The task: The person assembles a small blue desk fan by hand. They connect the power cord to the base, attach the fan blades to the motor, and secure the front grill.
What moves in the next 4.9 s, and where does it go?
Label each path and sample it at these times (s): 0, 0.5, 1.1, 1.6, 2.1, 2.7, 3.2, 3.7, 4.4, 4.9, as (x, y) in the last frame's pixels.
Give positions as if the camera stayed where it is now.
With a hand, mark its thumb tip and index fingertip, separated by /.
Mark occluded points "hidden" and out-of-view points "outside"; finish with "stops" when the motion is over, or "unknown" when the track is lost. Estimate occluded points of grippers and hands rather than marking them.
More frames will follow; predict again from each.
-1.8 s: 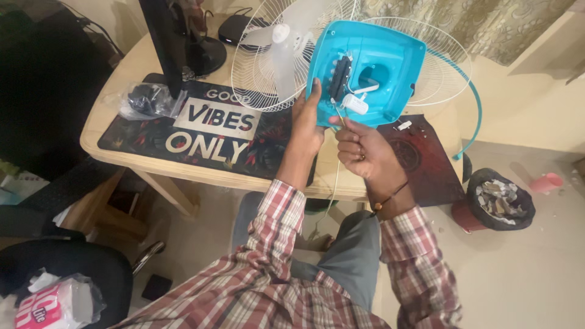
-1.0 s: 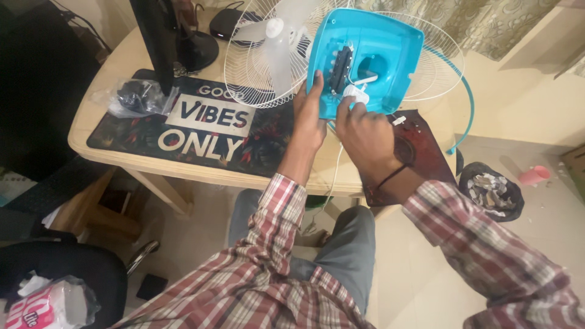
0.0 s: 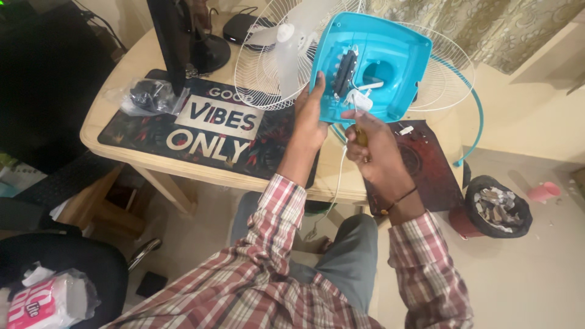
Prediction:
yellow-handled screwdriver: (360, 133) (346, 121) (347, 118) hidden hidden (356, 142) (347, 122) (347, 124) (349, 129) (345, 119)
right hand: (360, 115)/(348, 120) (350, 118)/(337, 121) (351, 117)/(341, 121) (363, 113)/(364, 114) (356, 112)/(361, 90) (355, 120)/(342, 121) (349, 116)/(336, 117) (348, 116)/(333, 119) stops

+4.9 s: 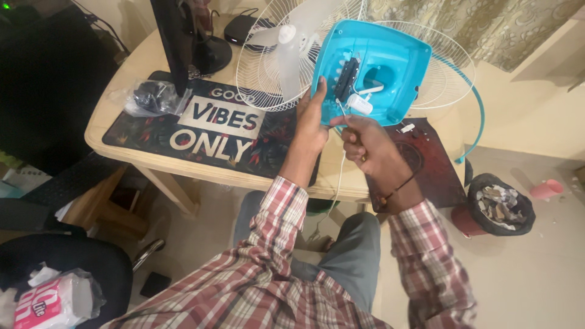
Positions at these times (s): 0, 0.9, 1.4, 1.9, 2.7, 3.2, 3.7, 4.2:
yellow-handled screwdriver: (346, 120) (349, 123) (351, 125) (348, 135) (347, 135) (351, 126) hidden hidden
black push-button switch assembly: (346, 80) (346, 76) (344, 75) (344, 78) (346, 78) (343, 74) (350, 68) (349, 69)
right hand: (347, 119)/(335, 124) (356, 114)/(359, 98) (346, 125)/(337, 126) (347, 119)/(332, 120) (346, 119)/(332, 120) (346, 113)/(336, 119) (354, 112)/(355, 108) (353, 116)/(352, 97)

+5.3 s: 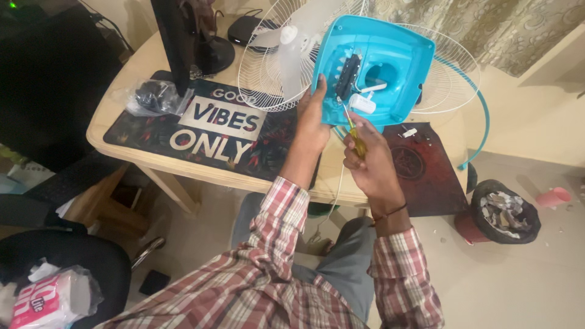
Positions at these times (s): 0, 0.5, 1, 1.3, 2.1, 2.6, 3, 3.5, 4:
right hand: (361, 126)/(347, 117) (358, 126)/(342, 115) (358, 127)/(342, 117) (359, 125)/(342, 116) (355, 114)/(348, 111) (360, 122)/(358, 97) (365, 116)/(361, 94) (359, 127)/(346, 123) (357, 123)/(341, 120)

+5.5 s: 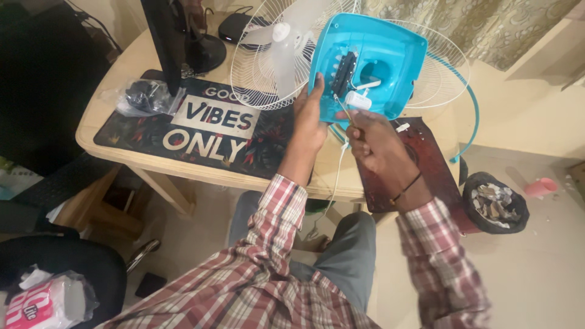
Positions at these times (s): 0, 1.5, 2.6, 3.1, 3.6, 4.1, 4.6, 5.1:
blue desk fan base: (368, 69) (371, 58) (370, 59) (371, 59) (371, 60) (374, 58) (369, 65) (371, 67)
yellow-handled screwdriver: (350, 122) (396, 123) (346, 99) (338, 105) (341, 106) (348, 109) (419, 123) (387, 106)
black push-button switch assembly: (344, 74) (347, 64) (348, 65) (348, 64) (349, 64) (351, 64) (345, 66) (347, 68)
left hand: (320, 75)/(327, 70) (321, 65)/(331, 61) (336, 78)/(331, 70) stops
right hand: (355, 115)/(342, 120) (385, 118)/(393, 105) (339, 95)/(344, 93) (338, 105)/(342, 92) (340, 100)/(346, 89) (345, 103)/(353, 98) (403, 114)/(407, 121) (375, 112)/(388, 107)

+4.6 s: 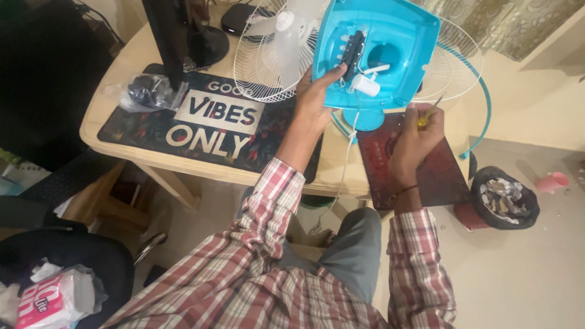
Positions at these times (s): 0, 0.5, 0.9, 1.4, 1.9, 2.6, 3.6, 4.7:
blue desk fan base: (377, 54) (379, 56) (379, 57) (379, 59) (377, 59) (383, 62) (381, 66) (381, 70)
yellow-handled screwdriver: (428, 115) (395, 97) (390, 95) (397, 97) (436, 98) (467, 121) (472, 124) (442, 143)
black push-button switch assembly: (351, 55) (353, 58) (354, 60) (355, 60) (354, 61) (363, 65) (362, 68) (358, 70)
left hand: (343, 68)/(338, 57) (343, 72)/(340, 59) (344, 75)/(340, 61) (346, 76)/(341, 62) (344, 76)/(340, 62) (356, 80)/(348, 62) (354, 83)/(346, 66) (351, 85)/(345, 70)
right hand: (411, 105)/(415, 112) (382, 103)/(395, 98) (386, 108)/(394, 95) (396, 106)/(396, 98) (417, 98)/(414, 97) (447, 127)/(449, 127) (461, 125)/(464, 120) (444, 145)/(443, 144)

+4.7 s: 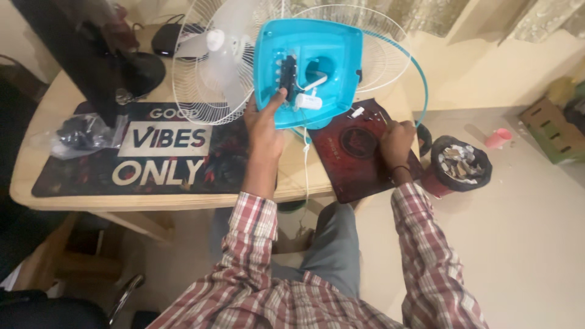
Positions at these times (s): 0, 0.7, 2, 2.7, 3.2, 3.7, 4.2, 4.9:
blue desk fan base: (308, 73) (301, 74) (302, 74) (302, 75) (307, 78) (319, 98) (304, 76) (272, 61)
yellow-handled screwdriver: (388, 126) (382, 138) (382, 138) (382, 138) (385, 133) (388, 130) (396, 117) (328, 91)
black push-button switch assembly: (287, 78) (279, 80) (286, 88) (275, 115) (280, 111) (292, 125) (274, 111) (233, 97)
left hand: (284, 93)/(275, 80) (273, 95)/(265, 83) (259, 87)/(266, 82) (257, 90)/(259, 86) (298, 118)/(247, 70) (308, 127)/(271, 81) (289, 106)/(242, 54) (248, 85)/(196, 34)
right hand: (390, 128)/(389, 126) (292, 105)/(304, 60) (286, 116)/(278, 80) (315, 118)/(329, 76) (376, 136)/(387, 117) (384, 138)/(393, 131) (394, 123)/(399, 116) (315, 88)/(310, 91)

